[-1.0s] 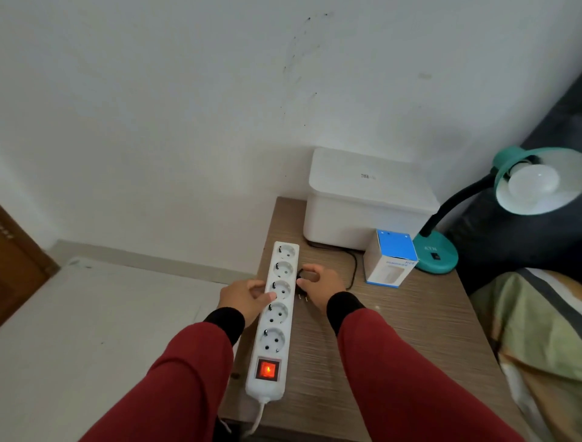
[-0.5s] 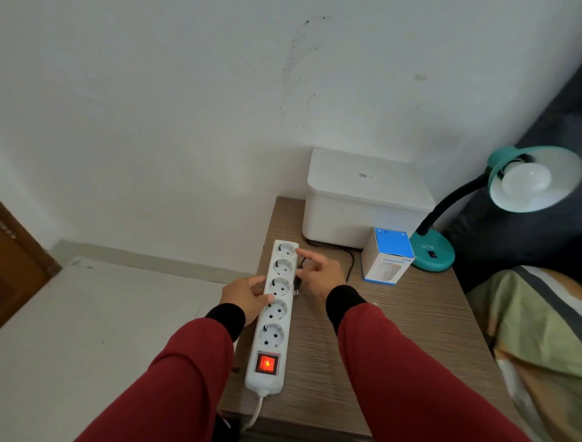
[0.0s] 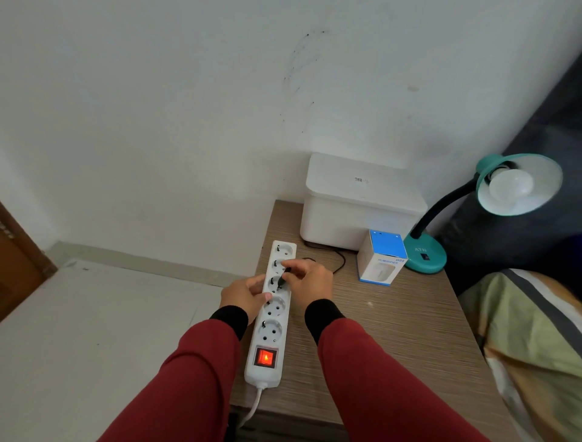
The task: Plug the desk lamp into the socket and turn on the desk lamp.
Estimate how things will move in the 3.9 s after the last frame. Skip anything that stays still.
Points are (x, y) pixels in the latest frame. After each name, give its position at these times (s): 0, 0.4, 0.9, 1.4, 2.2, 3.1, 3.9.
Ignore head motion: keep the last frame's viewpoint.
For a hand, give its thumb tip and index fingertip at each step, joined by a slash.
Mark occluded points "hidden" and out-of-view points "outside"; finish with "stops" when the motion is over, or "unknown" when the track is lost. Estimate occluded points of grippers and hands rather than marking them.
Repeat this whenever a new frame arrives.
left hand: (272, 293)/(270, 274) (271, 292)/(268, 273) (270, 293)/(268, 274) (258, 295)/(248, 291) (348, 233)/(335, 225) (418, 253)/(413, 249) (410, 264)/(405, 260)
right hand: (287, 275)/(284, 263) (278, 280)/(278, 271) (277, 282)/(276, 277) (306, 279)/(300, 260) (416, 254)/(419, 246) (437, 269)/(435, 255) (431, 265)/(423, 254)

